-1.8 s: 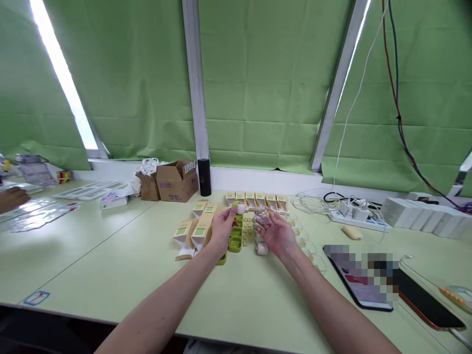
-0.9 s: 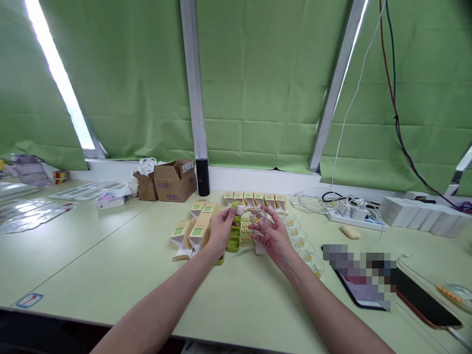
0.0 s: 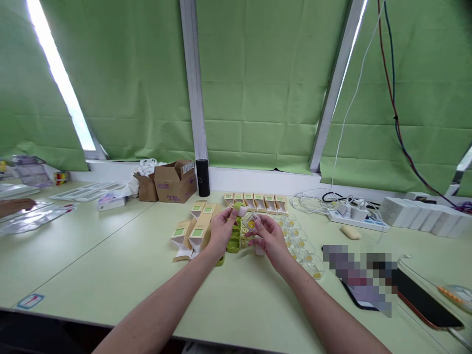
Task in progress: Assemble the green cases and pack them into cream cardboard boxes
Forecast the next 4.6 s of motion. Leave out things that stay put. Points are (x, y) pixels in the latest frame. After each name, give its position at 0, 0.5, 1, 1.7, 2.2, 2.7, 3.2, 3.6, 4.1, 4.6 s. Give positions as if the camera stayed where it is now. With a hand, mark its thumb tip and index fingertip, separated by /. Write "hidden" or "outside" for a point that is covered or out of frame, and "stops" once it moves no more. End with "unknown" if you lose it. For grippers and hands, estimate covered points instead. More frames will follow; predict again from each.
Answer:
green case lid with white insert: (239, 209) (243, 211) (247, 214) (249, 219) (250, 218) (254, 217) (261, 215) (261, 215) (252, 218) (251, 234)
clear plastic case body: (252, 222) (250, 221) (251, 222) (249, 227) (250, 226) (254, 225) (261, 222) (259, 219) (256, 223) (251, 242)
left hand: (239, 209)/(240, 216) (242, 210)/(244, 217) (247, 215)/(246, 220) (250, 221)/(248, 217) (246, 217)/(247, 212) (252, 225)/(250, 214) (248, 222)/(248, 212) (248, 221)/(247, 213) (255, 229)/(249, 207) (255, 248)/(258, 231)
right hand: (254, 221)/(255, 219) (257, 218)/(255, 222) (256, 219)/(254, 220) (248, 229)/(253, 217) (249, 226)/(254, 213) (254, 222)/(257, 215) (266, 217)/(265, 214) (268, 215)/(267, 209) (256, 226)/(266, 207) (271, 215)/(273, 208)

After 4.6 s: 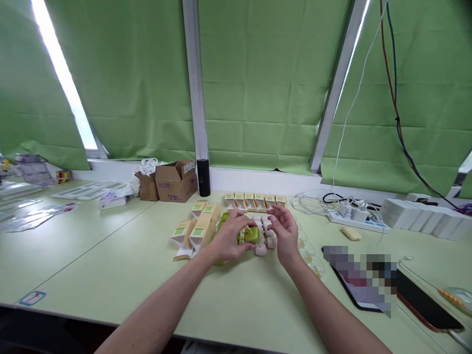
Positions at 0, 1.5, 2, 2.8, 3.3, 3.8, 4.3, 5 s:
green case lid with white insert: (251, 234) (248, 257) stops
clear plastic case body: (251, 242) (248, 267) stops
cream cardboard box: (201, 232) (201, 232) (201, 242) (229, 196) (264, 208) (256, 215) (250, 222) (237, 203)
left hand: (255, 248)/(258, 231) (212, 225)/(203, 218) (213, 232)/(202, 217) (229, 202)/(224, 198) (252, 223)/(256, 214) (242, 219)/(245, 203) (243, 229)/(245, 219) (241, 218)/(238, 204)
right hand: (271, 215)/(274, 208) (269, 217)/(270, 211) (268, 216)/(270, 211) (259, 219)/(258, 214) (255, 220)/(255, 216) (257, 223)/(260, 205) (264, 231)/(255, 219) (267, 230)/(268, 212)

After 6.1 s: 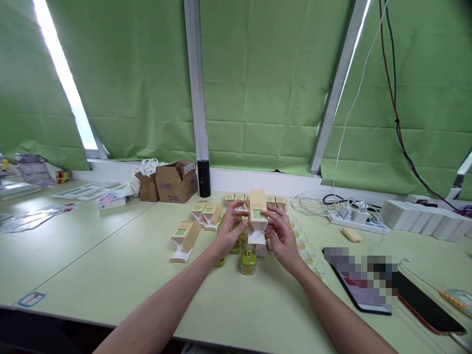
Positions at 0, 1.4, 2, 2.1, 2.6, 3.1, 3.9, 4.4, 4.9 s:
left hand: (249, 221)/(245, 204) (255, 226)/(254, 214) (262, 246)/(257, 207) (261, 241)/(256, 207) (253, 227)/(251, 211) stops
right hand: (267, 226)/(262, 215) (262, 225)/(260, 217) (266, 222)/(265, 213) (265, 223)/(264, 213) (263, 227)/(259, 216) (261, 230)/(258, 218) (258, 231)/(258, 218) (259, 230)/(258, 218) (261, 227)/(258, 218)

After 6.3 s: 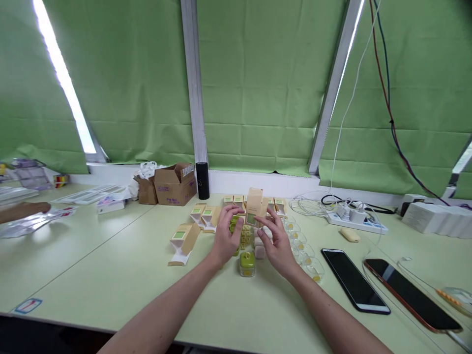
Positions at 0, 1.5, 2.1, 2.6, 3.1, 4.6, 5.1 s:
green case lid with white insert: (247, 260) (247, 260) (273, 224) (273, 223) (272, 223) (254, 240) (249, 251)
clear plastic case body: (247, 270) (247, 271) (269, 232) (269, 231) (268, 231) (252, 250) (248, 259)
cream cardboard box: (254, 207) (244, 222) (250, 242) (247, 261) (247, 264) (249, 265) (249, 268)
left hand: (241, 217)/(245, 214) (241, 229)/(240, 212) (245, 252)/(243, 234) (240, 271)/(244, 245) (235, 258)/(240, 240) (235, 252)/(246, 235) (235, 252)/(246, 235)
right hand: (258, 229)/(254, 219) (249, 274)/(248, 260) (274, 230)/(271, 222) (275, 229)/(273, 223) (273, 229)/(271, 224) (254, 249)/(250, 239) (254, 260)/(250, 250)

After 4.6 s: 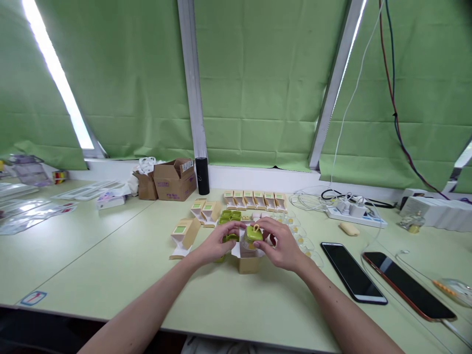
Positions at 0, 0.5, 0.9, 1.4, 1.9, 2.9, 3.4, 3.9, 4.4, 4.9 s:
green case lid with white insert: (254, 234) (249, 245) (247, 248) (248, 251) (249, 252) (249, 252) (249, 252) (249, 252) hidden hidden
clear plastic case body: (252, 244) (248, 253) hidden hidden hidden hidden hidden hidden hidden hidden
left hand: (235, 245)/(246, 229) (235, 246)/(246, 229) (235, 245)/(246, 229) (235, 246)/(246, 229) (236, 246)/(246, 229) (245, 241)/(246, 231) (248, 243)/(244, 232) (247, 245)/(244, 232) stops
right hand: (254, 242)/(249, 233) (254, 254)/(249, 244) (254, 250)/(251, 250) (252, 248)/(253, 251) (254, 244)/(250, 248) (268, 237)/(262, 223) (266, 243)/(258, 225) (260, 243)/(257, 225) (254, 244)/(255, 222) (253, 245)/(254, 224)

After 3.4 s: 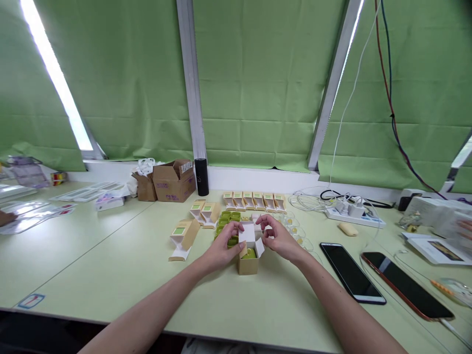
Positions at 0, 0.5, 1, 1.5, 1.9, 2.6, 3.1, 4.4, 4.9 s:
left hand: (247, 244)/(244, 233) (246, 246)/(243, 233) (244, 246)/(242, 233) (243, 246)/(243, 234) (242, 246)/(241, 230) (239, 249)/(243, 245) (243, 254)/(243, 246) (243, 258)/(238, 265) (238, 238)/(235, 251)
right hand: (266, 244)/(257, 226) (259, 244)/(256, 226) (253, 245)/(254, 223) (252, 246)/(253, 225) (252, 245)/(252, 227) (258, 242)/(256, 241) (258, 252)/(258, 253) (260, 264)/(262, 266) (259, 262)/(245, 231)

